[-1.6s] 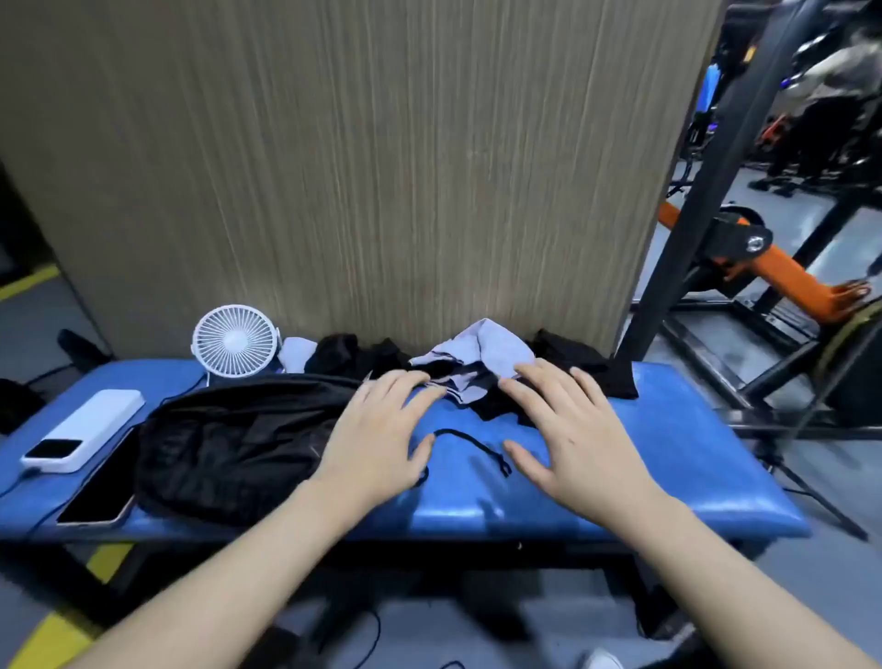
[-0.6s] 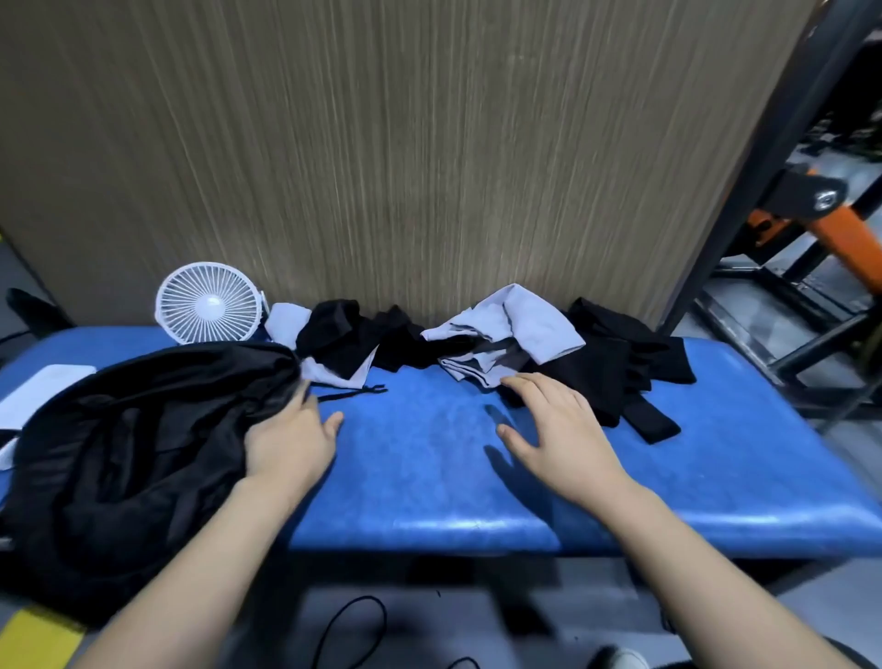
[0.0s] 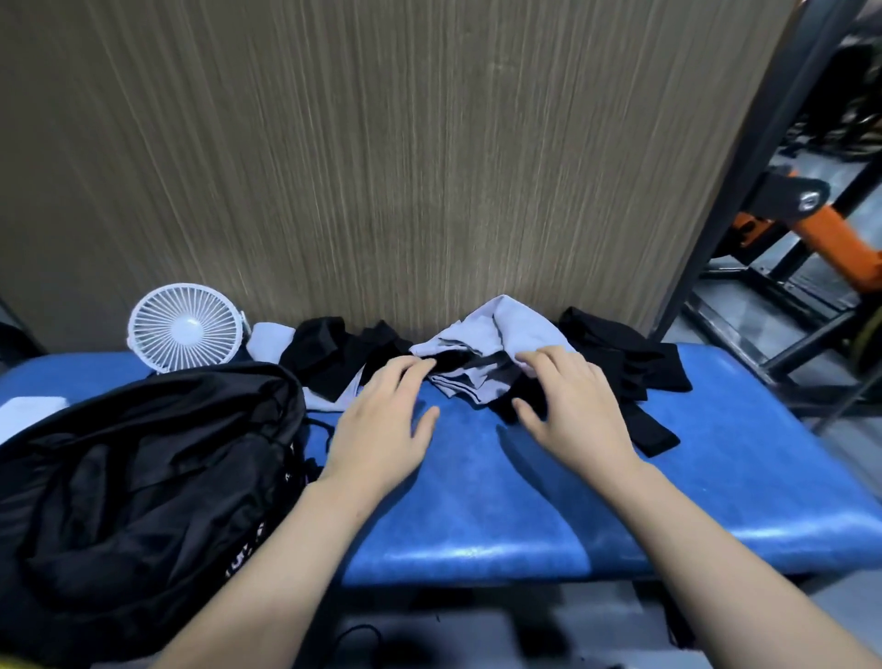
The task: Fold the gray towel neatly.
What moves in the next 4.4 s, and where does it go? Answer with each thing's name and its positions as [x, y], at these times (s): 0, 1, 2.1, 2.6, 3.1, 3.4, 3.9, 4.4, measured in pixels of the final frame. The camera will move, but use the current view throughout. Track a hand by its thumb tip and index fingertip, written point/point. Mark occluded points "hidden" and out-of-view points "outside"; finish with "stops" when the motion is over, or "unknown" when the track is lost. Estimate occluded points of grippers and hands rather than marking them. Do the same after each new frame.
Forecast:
gray fabric sleeve: [503, 331] [526, 322] [581, 372] [586, 392] [575, 420] [504, 508] [476, 517] [434, 538]
left hand: [432, 404]/[429, 357] [467, 343]/[490, 330] [509, 385]/[536, 371] [526, 389]/[505, 359] [488, 428]/[496, 394] [420, 519]/[429, 491] [405, 489]/[425, 472] [403, 472]/[420, 491]
right hand: [520, 406]/[524, 364] [578, 357]/[570, 342] [665, 392]/[648, 381] [667, 436]/[640, 407] [676, 428]/[655, 405] [606, 490]/[579, 466] [557, 467]/[528, 443] [406, 504]/[401, 456]

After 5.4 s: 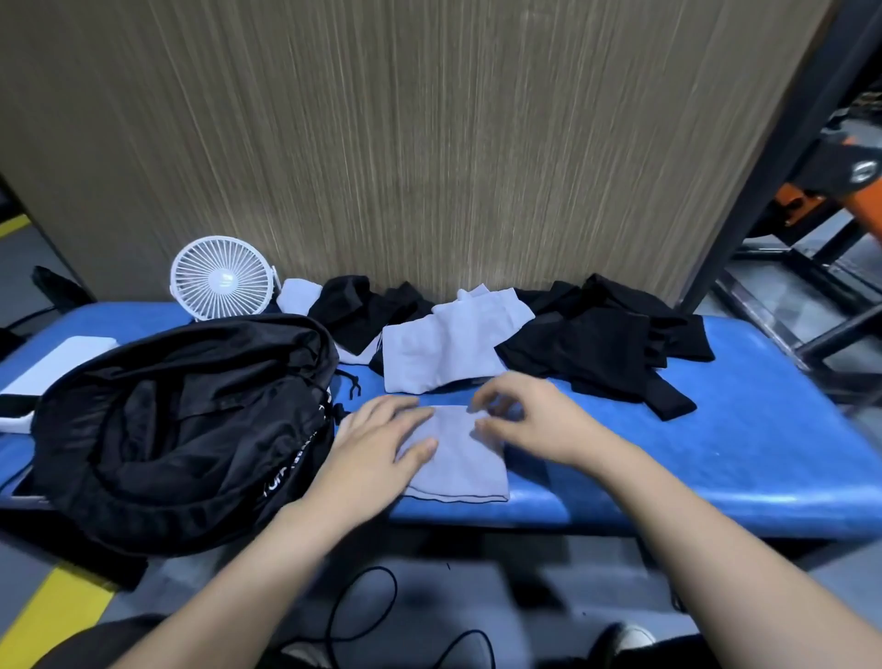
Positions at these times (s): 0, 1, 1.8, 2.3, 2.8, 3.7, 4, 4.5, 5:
gray fabric sleeve: [452, 342] [467, 331] [513, 426] [510, 454] [470, 448] [456, 445] [436, 444] stops
left hand: [435, 439]/[435, 404] [397, 356]/[410, 353] [400, 374]/[420, 367] [430, 430]/[428, 407] [423, 429]/[421, 401] [428, 435]/[420, 393] [405, 430]/[403, 390] [398, 361]/[414, 341] [419, 359]/[444, 334]
right hand: [478, 424]/[475, 409] [532, 346]/[537, 351] [575, 400]/[588, 378] [610, 435]/[596, 421] [505, 389]/[500, 376] [496, 434]/[488, 417] [471, 469]/[464, 431] [496, 389]/[508, 389] [474, 391]/[509, 385]

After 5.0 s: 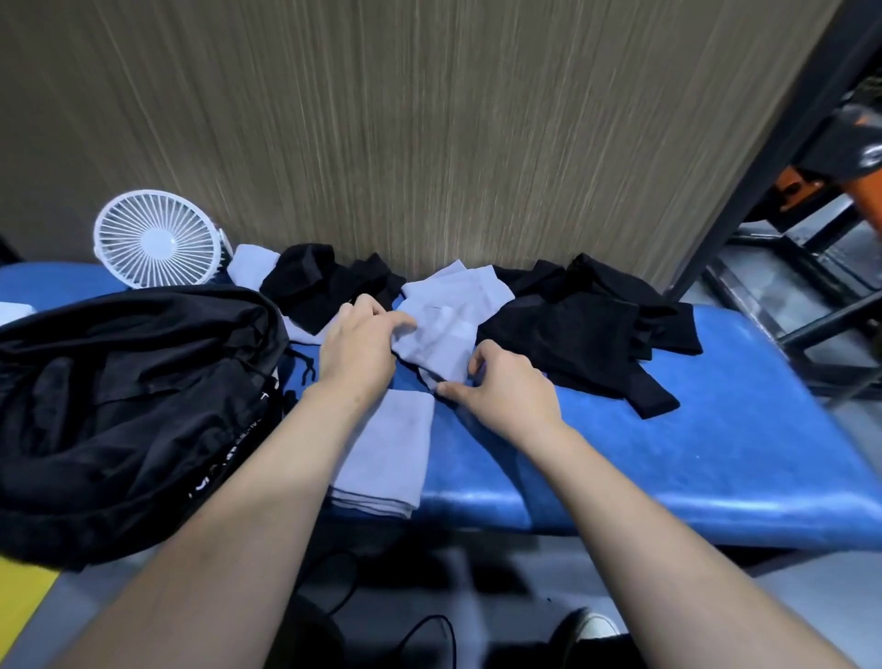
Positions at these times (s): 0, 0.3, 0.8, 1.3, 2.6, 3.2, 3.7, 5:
gray fabric sleeve: [441, 335] [452, 312] [492, 351] [461, 430] [396, 440] [359, 454] [359, 453] [349, 410]
left hand: [381, 342]/[411, 315] [412, 302]/[419, 305] [437, 286]/[435, 293] [383, 408]/[375, 377] [392, 394]/[375, 398] [338, 416]/[330, 406] [341, 440]/[361, 411] [431, 335]/[429, 321]
right hand: [438, 381]/[477, 375] [490, 355]/[497, 358] [580, 336]/[572, 336] [535, 416]/[536, 378] [415, 394]/[412, 359] [424, 437]/[414, 412] [384, 462]/[392, 406] [489, 358]/[486, 335]

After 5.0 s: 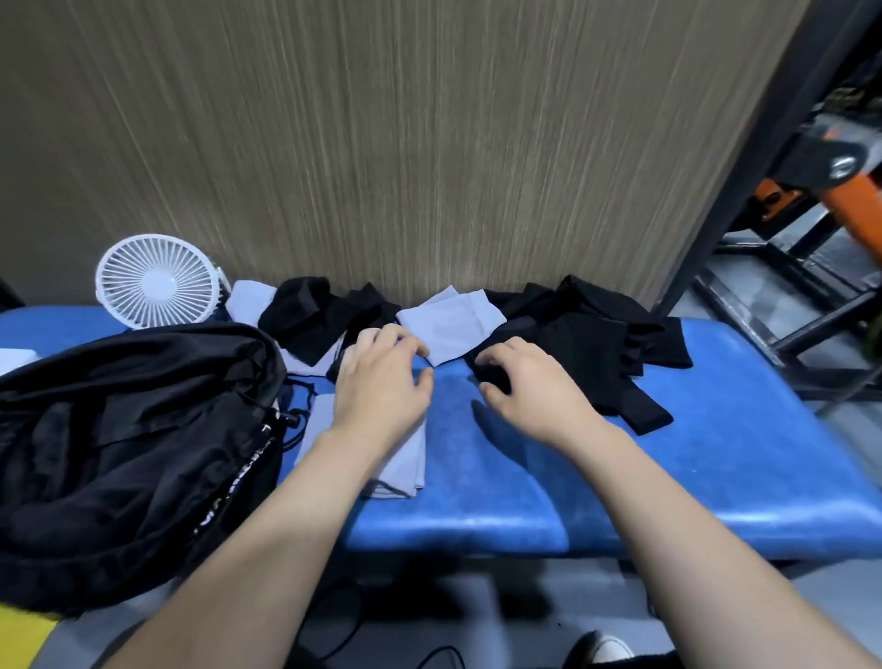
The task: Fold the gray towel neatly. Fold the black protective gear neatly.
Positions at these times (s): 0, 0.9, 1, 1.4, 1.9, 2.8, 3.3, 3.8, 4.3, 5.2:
gray fabric sleeve: [451, 323] [489, 360] [484, 361] [500, 381] [552, 429] [534, 466] [526, 457] [484, 413] [373, 418] [336, 449]
left hand: [426, 363]/[423, 349] [478, 385]/[463, 380] [468, 390]/[463, 371] [524, 430]/[487, 424] [470, 412]/[448, 423] [470, 429]/[494, 430] [506, 436]/[488, 441] [435, 405]/[448, 393] [340, 408]/[341, 395] [328, 431]/[341, 396]
right hand: [483, 383]/[479, 360] [497, 378]/[480, 387] [489, 374]/[471, 379] [509, 405]/[499, 402] [632, 456]/[616, 442] [580, 440]/[558, 412] [479, 489]/[491, 376] [519, 414]/[525, 362] [428, 419]/[430, 369] [359, 451]/[364, 418]

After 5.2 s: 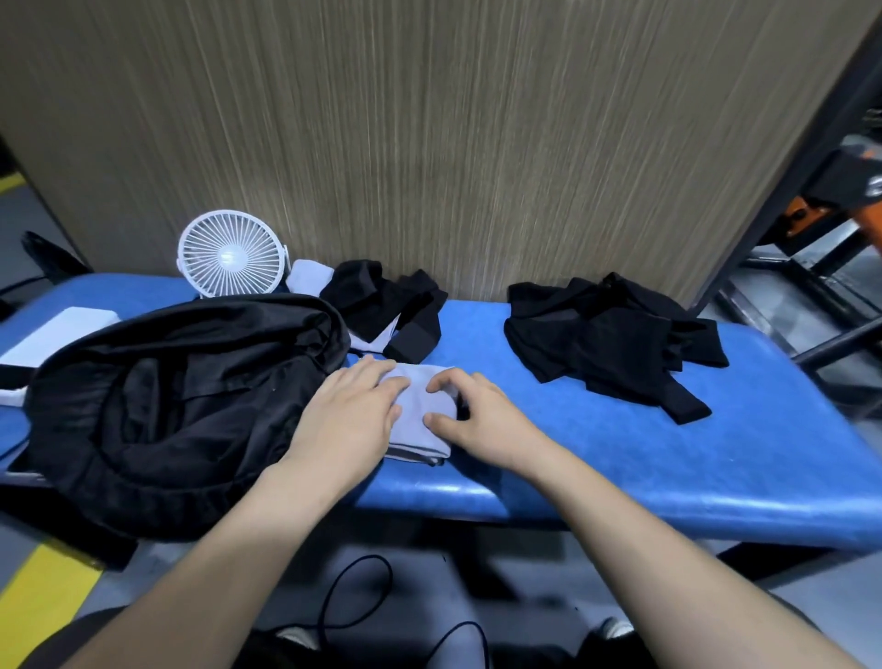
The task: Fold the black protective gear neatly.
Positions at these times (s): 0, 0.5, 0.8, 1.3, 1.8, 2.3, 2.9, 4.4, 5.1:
black wrist wrap with strap: [418, 320] [418, 320] [418, 320] [459, 319] [542, 287] [626, 405] [655, 443] [587, 458] [534, 447]
left hand: [398, 398]/[407, 368] [406, 341]/[408, 333] [437, 326]/[416, 316] [473, 317]/[463, 316] [501, 258]/[493, 255] [551, 400]/[517, 400] [550, 430]/[555, 413] [553, 443]/[538, 411] [497, 452]/[498, 438]
right hand: [425, 418]/[428, 390] [441, 377]/[450, 367] [462, 346]/[469, 339] [491, 331]/[497, 319] [541, 303]/[527, 300] [656, 397]/[663, 400] [695, 422]/[706, 417] [601, 432]/[597, 419] [528, 443]/[524, 410]

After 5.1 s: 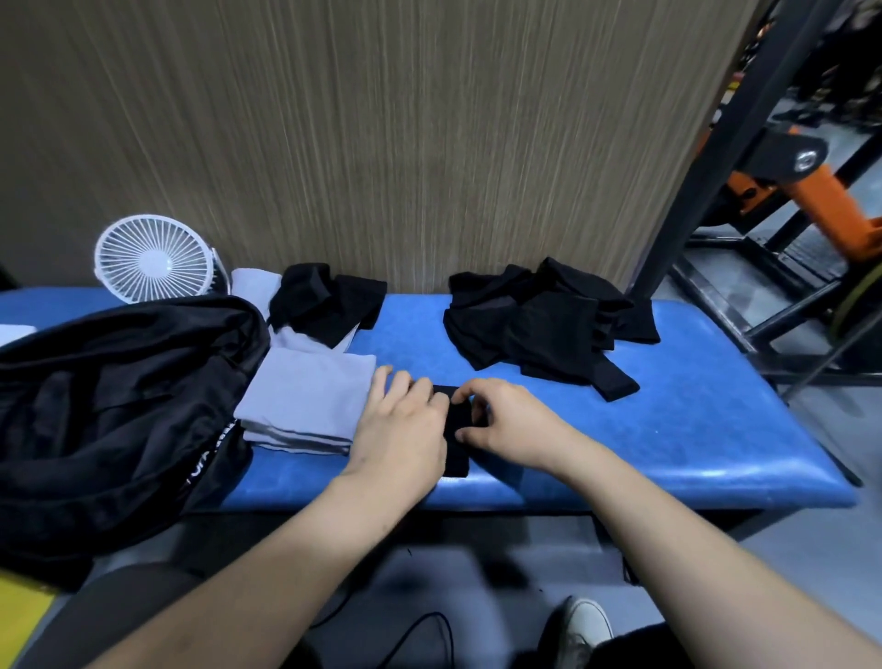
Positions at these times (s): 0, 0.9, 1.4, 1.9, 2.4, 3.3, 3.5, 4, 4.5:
black wrist wrap with strap: [452, 433] [398, 409] stops
black knee sleeve: [551, 337] [551, 337] [560, 332] [567, 337] [585, 353] [571, 432] [568, 432] [531, 444] [530, 444]
left hand: [424, 441]/[426, 427] [475, 381]/[468, 373] [525, 353]/[522, 319] [527, 344]/[532, 331] [511, 359]/[521, 354] [504, 438]/[495, 407] [504, 438]/[497, 403] [502, 436]/[498, 401] [501, 420]/[507, 384]
right hand: [456, 430]/[453, 398] [557, 371]/[569, 357] [558, 370]/[583, 332] [594, 373]/[582, 326] [663, 361]/[651, 347] [646, 392]/[631, 363] [633, 382]/[627, 351] [510, 410]/[515, 378] [549, 419]/[539, 403]

